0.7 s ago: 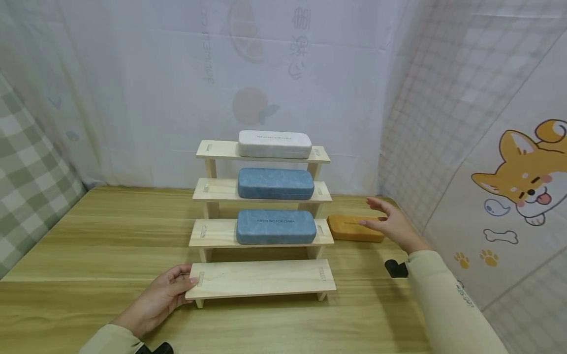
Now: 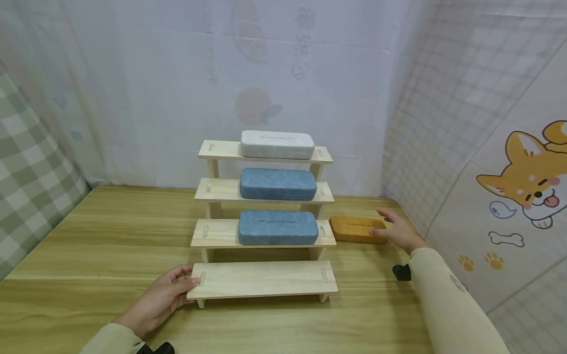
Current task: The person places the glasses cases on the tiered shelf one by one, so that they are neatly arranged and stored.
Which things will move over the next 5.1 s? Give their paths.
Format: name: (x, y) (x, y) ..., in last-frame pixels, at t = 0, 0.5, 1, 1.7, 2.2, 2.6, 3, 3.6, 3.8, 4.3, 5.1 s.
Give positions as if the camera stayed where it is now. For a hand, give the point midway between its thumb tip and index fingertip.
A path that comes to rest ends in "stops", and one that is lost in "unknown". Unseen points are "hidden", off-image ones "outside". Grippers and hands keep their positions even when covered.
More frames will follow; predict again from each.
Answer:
orange glasses case: (359, 229) (359, 229) (359, 229) (357, 229) (359, 229) (359, 228) (359, 230) (369, 232) (374, 234) (382, 243) (379, 266)
right hand: (380, 221) (384, 228) (385, 229) (385, 231) (383, 236) (382, 235) (382, 236) (394, 237) (401, 239) (412, 250) (409, 272)

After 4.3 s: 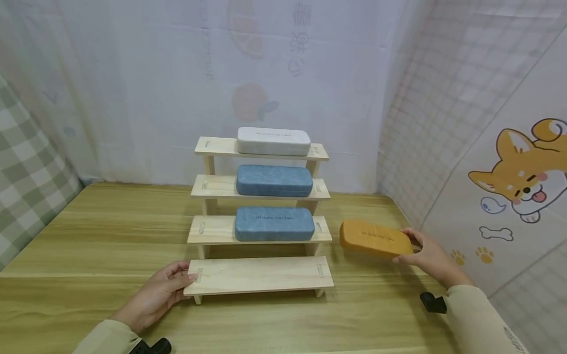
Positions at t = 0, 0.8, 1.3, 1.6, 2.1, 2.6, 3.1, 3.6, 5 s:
orange glasses case: (377, 239) (374, 261) (359, 270) (342, 273) (318, 269) (300, 270) (287, 269) (280, 269) (274, 270)
right hand: (405, 246) (402, 266) (388, 273) (373, 274) (348, 271) (329, 272) (316, 271) (309, 271) (302, 271)

